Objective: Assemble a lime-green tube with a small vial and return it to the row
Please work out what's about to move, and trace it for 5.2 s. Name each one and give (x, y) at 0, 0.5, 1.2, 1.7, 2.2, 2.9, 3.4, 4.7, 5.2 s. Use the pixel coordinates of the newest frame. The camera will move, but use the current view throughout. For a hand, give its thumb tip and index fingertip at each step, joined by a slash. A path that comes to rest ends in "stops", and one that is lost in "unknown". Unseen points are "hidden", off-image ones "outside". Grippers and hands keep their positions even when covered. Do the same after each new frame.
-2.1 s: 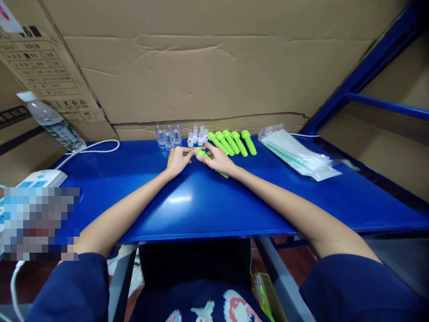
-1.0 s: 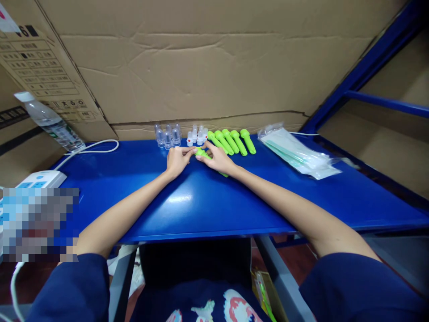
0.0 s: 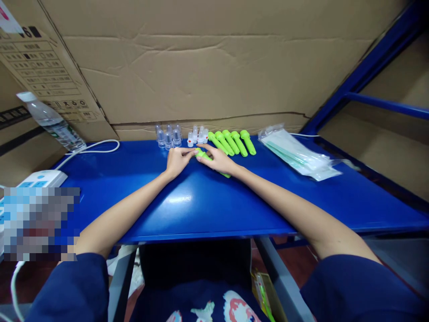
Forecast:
left hand: (196, 151)/(197, 149) (197, 149)/(196, 146) (198, 147)/(200, 142) (199, 149)/(201, 145) (197, 150)/(199, 143) (196, 149)/(197, 147) (195, 152)/(200, 148) (214, 164)/(213, 167) (197, 150)/(202, 142)
right hand: (197, 158)/(195, 147) (195, 160)/(199, 153) (195, 156)/(196, 147) (196, 155)/(200, 149) (194, 153)/(203, 151) (193, 152)/(204, 150) (196, 152)/(205, 148) (202, 143)/(210, 146) (202, 148)/(202, 142)

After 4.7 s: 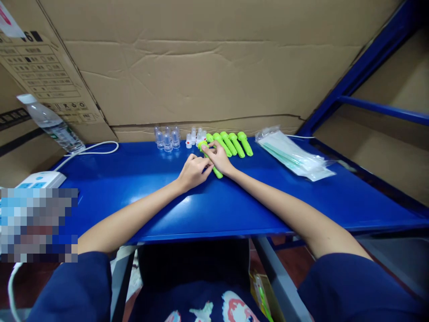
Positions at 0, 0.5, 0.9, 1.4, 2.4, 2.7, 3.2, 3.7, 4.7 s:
left hand: (212, 165)/(211, 169) (195, 152)/(200, 144) (194, 153)/(201, 144) (195, 154)/(197, 144) (197, 150)/(192, 147) (197, 150)/(193, 150) (198, 151)/(196, 147) (195, 153)/(196, 147) (196, 155)/(195, 149)
right hand: (201, 145)/(208, 148) (200, 150)/(201, 144) (197, 150)/(202, 144) stops

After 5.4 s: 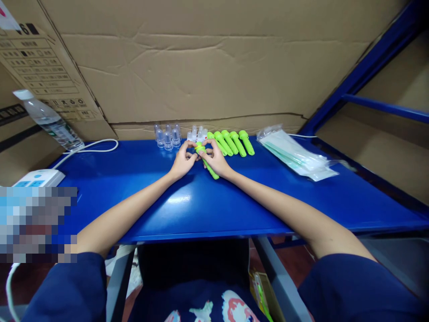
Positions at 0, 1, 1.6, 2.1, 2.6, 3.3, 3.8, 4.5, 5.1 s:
left hand: (197, 155)/(196, 147) (197, 155)/(195, 148) (195, 155)/(193, 151) (196, 155)/(194, 151) (194, 155)/(195, 148) (194, 156)/(195, 148) (194, 158)/(198, 153) (197, 161)/(201, 156) (198, 160)/(202, 159)

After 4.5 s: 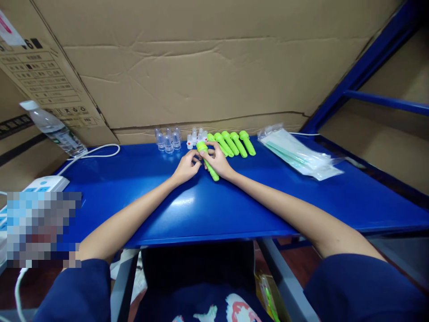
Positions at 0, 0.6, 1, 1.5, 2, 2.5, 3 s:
lime-green tube: (207, 161) (208, 159) (211, 152) (263, 141) (256, 143) (254, 141) (261, 146)
left hand: (198, 163)/(201, 159) (199, 163)/(202, 161) (199, 161)/(202, 161) (200, 164)/(204, 165) (204, 170)/(208, 172) stops
right hand: (198, 151)/(204, 146) (200, 153)/(205, 146) (203, 152)/(208, 137) (252, 136)/(259, 133) (250, 142)/(257, 136) (257, 141)/(258, 129) (230, 145)/(224, 139)

